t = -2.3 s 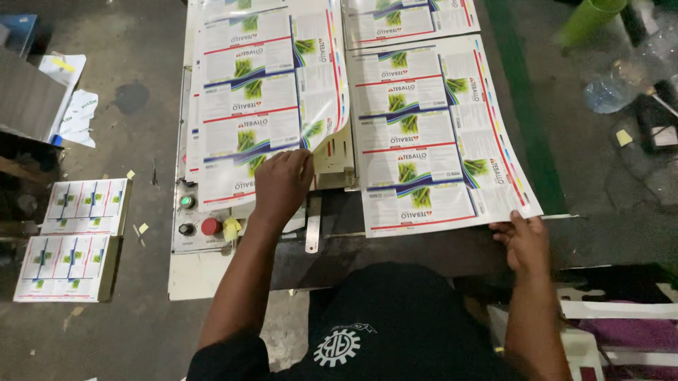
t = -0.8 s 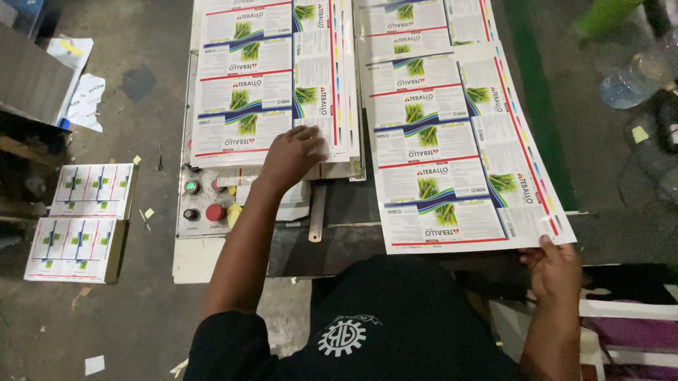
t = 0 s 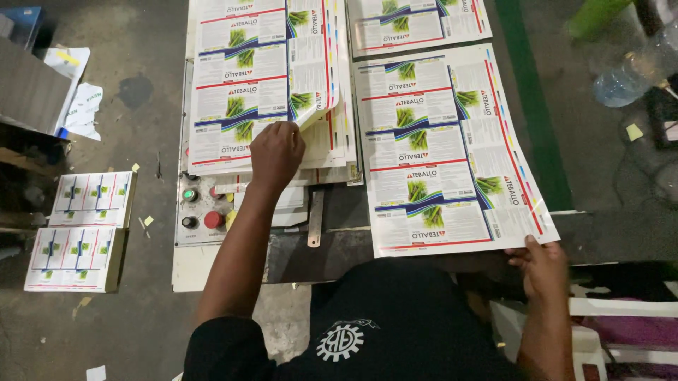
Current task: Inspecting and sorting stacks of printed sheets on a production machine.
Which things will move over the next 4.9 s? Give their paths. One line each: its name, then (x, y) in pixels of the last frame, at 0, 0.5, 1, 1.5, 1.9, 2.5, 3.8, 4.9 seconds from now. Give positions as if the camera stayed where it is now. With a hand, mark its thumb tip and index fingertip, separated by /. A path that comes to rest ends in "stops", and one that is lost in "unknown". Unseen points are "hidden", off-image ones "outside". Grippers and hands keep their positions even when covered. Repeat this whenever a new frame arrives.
printed label sheet: (445, 150) (440, 60) (440, 60) (440, 60) (440, 60) (440, 60) (440, 60) hidden
printed label sheet: (265, 79) (253, 84) (324, 154) (411, 152) (457, 156) (453, 152) outside outside
printed label sheet: hidden hidden (243, 60) (243, 60) (243, 60) (267, 78) (345, 157) (449, 150)
printed label sheet: hidden hidden hidden hidden hidden hidden (249, 39) (267, 90)
left hand: (296, 131)/(293, 133) (293, 143)/(288, 145) (423, 238)/(421, 224) (343, 175)/(343, 167) (318, 172)/(315, 152) (321, 160)/(312, 155) (416, 234)/(413, 219) (311, 176)/(311, 172)
right hand: (529, 237)/(524, 229) (511, 207)/(518, 197) (429, 224)/(414, 218) (495, 221)/(496, 211) (533, 236)/(534, 226) (529, 234)/(527, 223) (420, 220)/(407, 219) (538, 236)/(538, 224)

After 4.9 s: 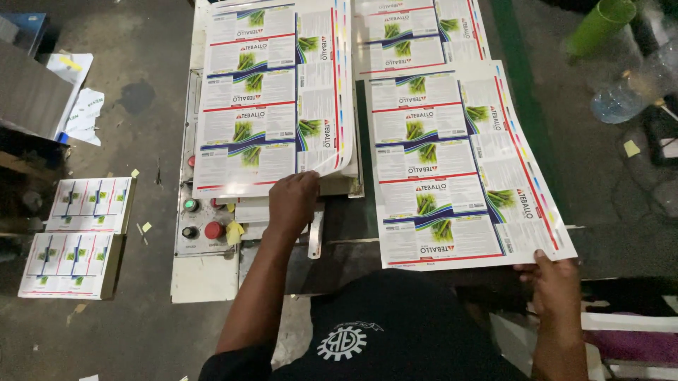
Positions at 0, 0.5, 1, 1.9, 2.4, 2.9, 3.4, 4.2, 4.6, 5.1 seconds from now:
printed label sheet: (458, 167) (448, 142) (439, 34) (439, 34) (439, 34) (439, 34) (439, 34) (439, 34) hidden hidden
printed label sheet: (275, 101) (274, 104) (265, 103) (392, 157) (465, 177) (453, 164) (428, 4) stops
printed label sheet: hidden hidden hidden (265, 102) (265, 102) (267, 104) (263, 110) (332, 148) (413, 157) (461, 165)
printed label sheet: hidden hidden hidden hidden hidden hidden (247, 135) (247, 135) (247, 135) (283, 116)
left hand: (315, 185)/(315, 181) (311, 178)/(299, 180) (279, 157)/(274, 155) (379, 219)/(379, 207) (313, 199)/(314, 180) (305, 181)/(297, 183) (249, 152)/(250, 160) (409, 237)/(409, 228) (360, 208)/(360, 194) (296, 193)/(299, 175)
right hand: (537, 252)/(537, 240) (511, 215)/(508, 209) (499, 226)/(501, 213) (465, 228)/(465, 218) (536, 248)/(534, 244) (518, 228)/(517, 224) (512, 222)/(521, 211) (419, 220)/(406, 215) (502, 227)/(499, 221) (555, 245)/(552, 239)

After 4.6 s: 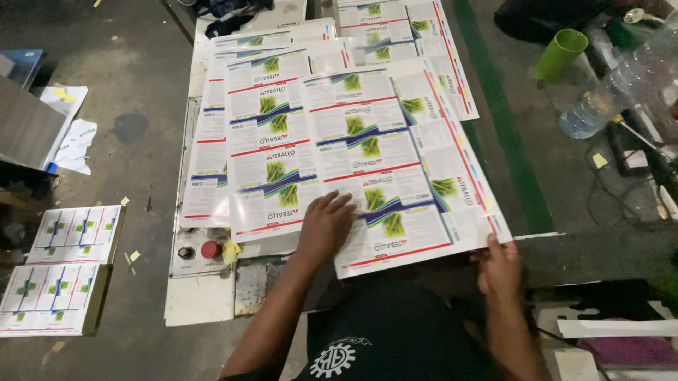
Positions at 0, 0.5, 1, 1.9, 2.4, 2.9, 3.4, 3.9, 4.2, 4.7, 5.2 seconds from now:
printed label sheet: (400, 167) (445, 175) (428, 151) (412, 47) (412, 47) (412, 47) (412, 47) (412, 47) (412, 47) hidden hidden
printed label sheet: (278, 138) (281, 129) (286, 132) (348, 162) (409, 168) (455, 177) (439, 162) (421, 113) stops
printed label sheet: hidden hidden hidden (243, 132) (243, 132) (266, 124) (281, 136) (261, 137) (291, 140) (334, 172) (428, 170)
left hand: (352, 220)/(352, 207) (290, 209)/(292, 191) (298, 211)/(294, 200) (404, 248)/(400, 232) (328, 223)/(320, 204) (292, 205)/(293, 200) (314, 205)/(299, 211) (256, 182)/(259, 189) (359, 207)/(357, 202) (404, 244)/(403, 230) (324, 241)/(311, 193)
right hand: (488, 234)/(485, 229) (539, 250)/(536, 244) (505, 221)/(503, 219) (409, 241)/(401, 232) (482, 239)/(479, 233) (519, 257)/(516, 251) (490, 243)/(488, 237) (476, 215)/(476, 206) (432, 231)/(428, 218) (422, 240)/(414, 235) (514, 247)/(511, 240)

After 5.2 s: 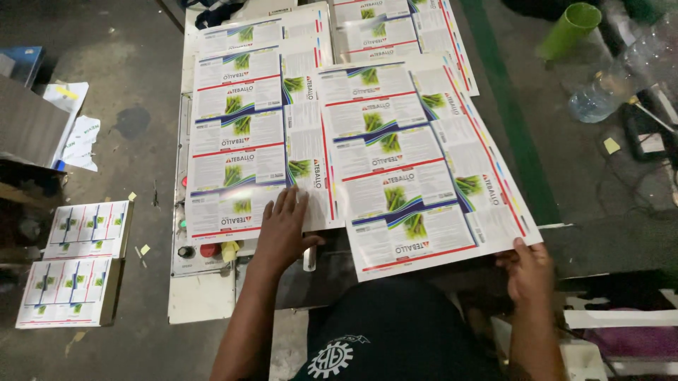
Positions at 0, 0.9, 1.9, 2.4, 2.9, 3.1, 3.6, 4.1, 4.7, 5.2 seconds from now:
printed label sheet: (422, 167) (424, 142) (390, 49) (390, 49) (390, 49) (390, 49) (390, 49) (390, 49) (390, 49) hidden
printed label sheet: (260, 138) (265, 138) (374, 174) (445, 172) (443, 174) (435, 171) (419, 135) (375, 33) stops
printed label sheet: hidden hidden (252, 110) (252, 110) (262, 109) (262, 108) (259, 112) (282, 131) (376, 171) (442, 173)
printed label sheet: hidden hidden hidden hidden hidden hidden hidden hidden (238, 109) (256, 108)
left hand: (320, 239)/(305, 191) (297, 199)/(295, 195) (348, 213)/(343, 197) (314, 200)/(299, 174) (296, 186)/(295, 188) (287, 173)/(288, 172) (288, 170)/(285, 171) (345, 193)/(340, 191) (330, 194)/(329, 188) (295, 185)/(294, 184)
right hand: (516, 239)/(514, 233) (502, 210)/(499, 207) (472, 230)/(466, 226) (532, 244)/(532, 234) (528, 249)/(525, 241) (517, 245)/(514, 238) (494, 201)/(490, 196) (445, 225)/(441, 214) (465, 230)/(459, 227) (515, 245)/(511, 242)

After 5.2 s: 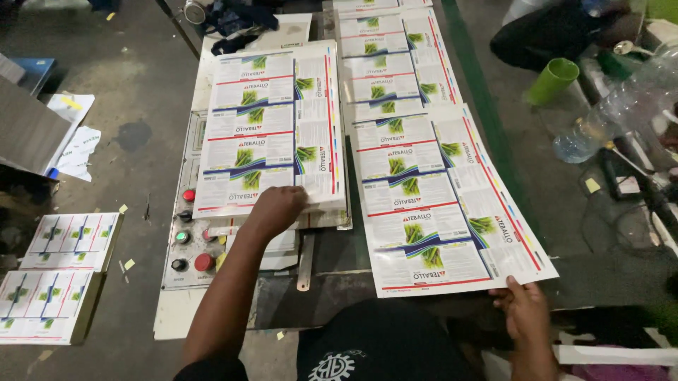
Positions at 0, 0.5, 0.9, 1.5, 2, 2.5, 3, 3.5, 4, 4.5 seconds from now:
printed label sheet: (443, 201) (433, 197) (425, 167) (399, 74) (399, 74) (399, 74) (399, 74) (399, 74) (399, 74) hidden
printed label sheet: (270, 129) (274, 130) (276, 135) (331, 196) (386, 200) (441, 200) (435, 196) (441, 151) stops
printed label sheet: hidden hidden hidden (216, 148) (216, 148) (275, 136) (292, 142) (282, 143) (352, 193) (407, 197)
left hand: (300, 205)/(299, 203) (294, 187)/(285, 193) (284, 194)/(282, 195) (413, 279)/(406, 266) (331, 225)/(327, 213) (295, 212)/(297, 208) (299, 203)/(293, 205) (264, 182)/(261, 183) (392, 265)/(395, 254) (334, 227)/(333, 216)
right hand: (509, 278)/(506, 274) (495, 278)/(493, 272) (477, 234)/(472, 231) (425, 257)/(412, 259) (484, 255)/(482, 243) (512, 278)/(509, 271) (494, 277)/(489, 273) (484, 256)/(492, 246) (406, 266)/(397, 260) (478, 262)/(474, 258)

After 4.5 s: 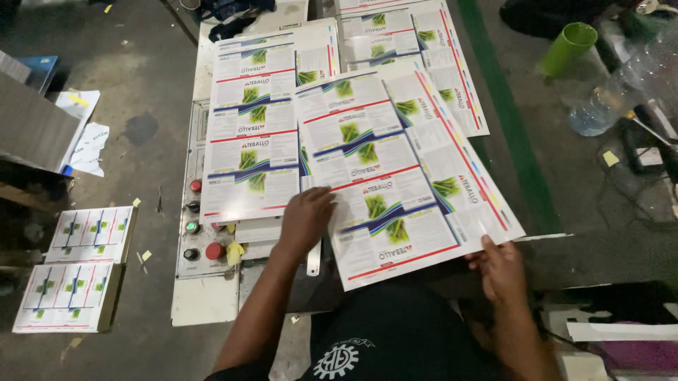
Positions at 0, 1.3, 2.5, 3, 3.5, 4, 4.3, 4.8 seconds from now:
printed label sheet: (400, 171) (427, 152) (403, 56) (403, 56) (403, 56) (403, 56) (403, 56) hidden
printed label sheet: (265, 127) (269, 131) (389, 172) (449, 176) (439, 173) (421, 125) stops
printed label sheet: hidden hidden (256, 139) (274, 132) (285, 145) (285, 153) (322, 167) (382, 176)
left hand: (336, 208)/(334, 198) (274, 180)/(272, 182) (330, 220)/(322, 198) (299, 200)/(299, 197) (311, 204)/(307, 205) (317, 214)/(315, 211) (384, 241)/(382, 233) (343, 209)/(342, 202)
right hand: (485, 237)/(481, 233) (491, 217)/(487, 213) (494, 238)/(492, 229) (527, 254)/(523, 247) (509, 252)/(505, 248) (486, 225)/(489, 215) (430, 243)/(422, 231) (472, 235)/(467, 232)

